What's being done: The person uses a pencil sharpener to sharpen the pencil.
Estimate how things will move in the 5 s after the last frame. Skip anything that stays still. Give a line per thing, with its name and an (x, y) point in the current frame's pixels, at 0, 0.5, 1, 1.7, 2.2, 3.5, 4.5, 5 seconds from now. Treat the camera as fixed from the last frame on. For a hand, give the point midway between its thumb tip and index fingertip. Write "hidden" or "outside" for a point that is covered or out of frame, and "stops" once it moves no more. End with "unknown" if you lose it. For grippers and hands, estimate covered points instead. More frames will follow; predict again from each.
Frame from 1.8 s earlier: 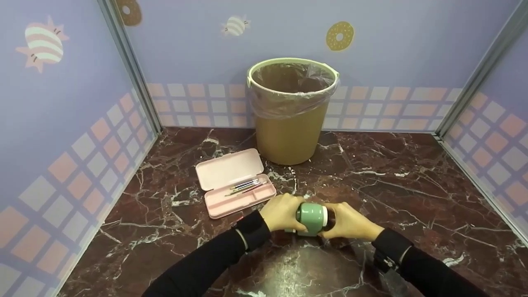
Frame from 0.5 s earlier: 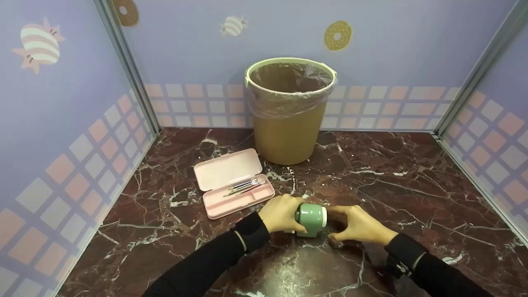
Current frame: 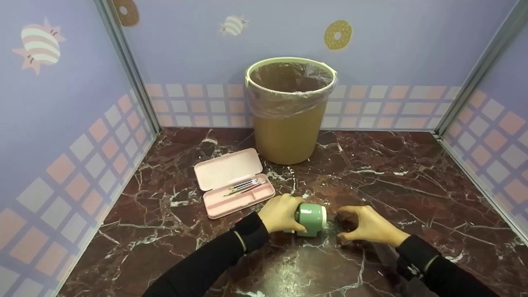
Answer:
clear plastic shavings drawer: (340, 226) (346, 213) (345, 142) (324, 75) (316, 76) (297, 80) (298, 79) (307, 74)
right hand: (333, 221) (344, 210) (344, 142) (326, 73) (313, 75) (292, 74) (295, 74) (306, 70)

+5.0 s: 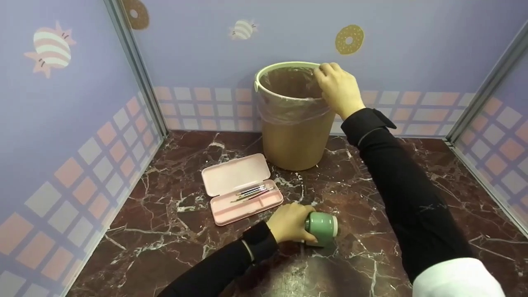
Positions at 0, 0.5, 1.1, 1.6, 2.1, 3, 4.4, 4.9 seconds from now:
clear plastic shavings drawer: (319, 80) (323, 81) (328, 82) (345, 106) (346, 162) (355, 226) (345, 236) (334, 237)
right hand: (318, 75) (321, 81) (325, 82) (342, 106) (348, 160) (354, 224) (335, 231) (324, 229)

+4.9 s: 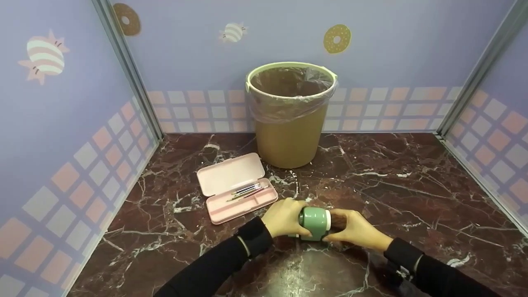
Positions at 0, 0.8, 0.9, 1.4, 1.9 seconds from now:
green pencil sharpener: (314, 223) (314, 222) (314, 223) (327, 211) (374, 192)
left hand: (306, 220) (306, 221) (306, 220) (299, 199) (267, 162)
right hand: (318, 223) (313, 223) (313, 223) (330, 214) (374, 198)

